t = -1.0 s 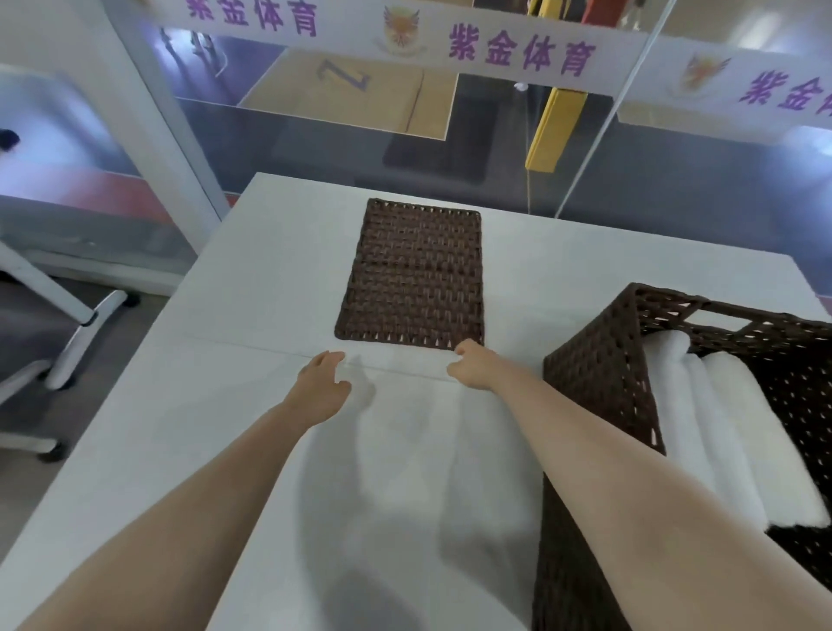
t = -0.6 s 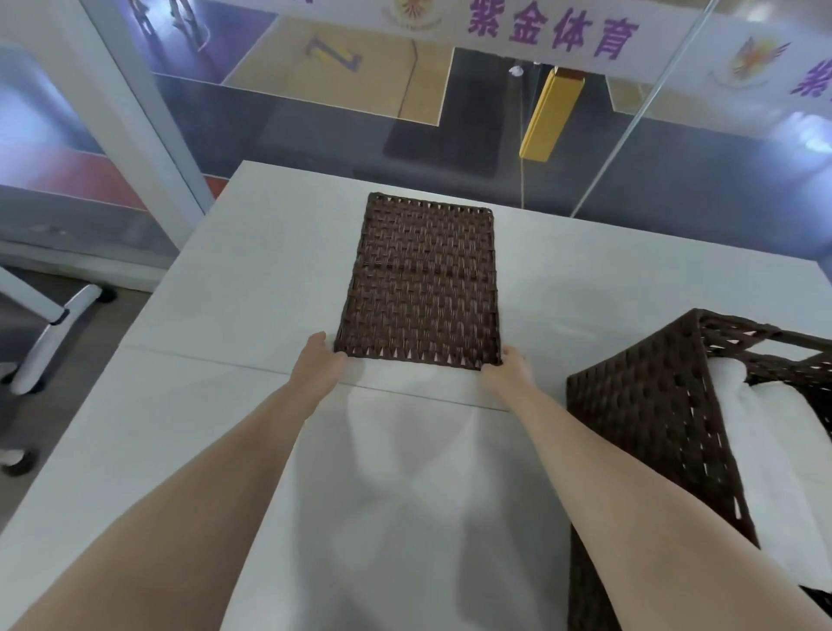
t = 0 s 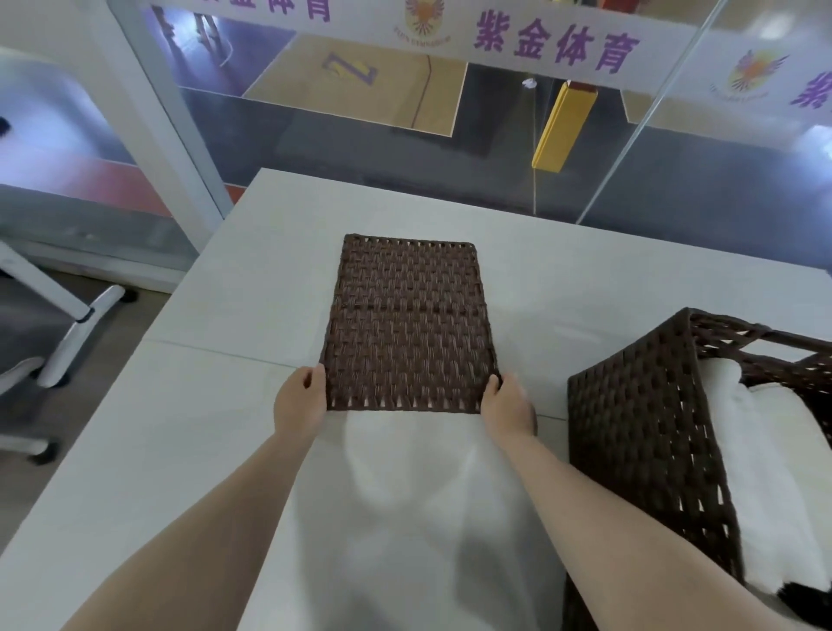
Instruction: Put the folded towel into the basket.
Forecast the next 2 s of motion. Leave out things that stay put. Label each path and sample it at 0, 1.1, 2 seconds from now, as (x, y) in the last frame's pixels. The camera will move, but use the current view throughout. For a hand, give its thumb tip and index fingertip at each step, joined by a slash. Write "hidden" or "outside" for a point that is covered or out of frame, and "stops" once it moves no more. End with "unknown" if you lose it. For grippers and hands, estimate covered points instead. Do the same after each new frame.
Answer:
brown woven basket lid: (410, 317) outside outside
left hand: (313, 368)/(320, 392) (581, 588)/(626, 606) outside
right hand: (498, 374)/(496, 387) outside outside

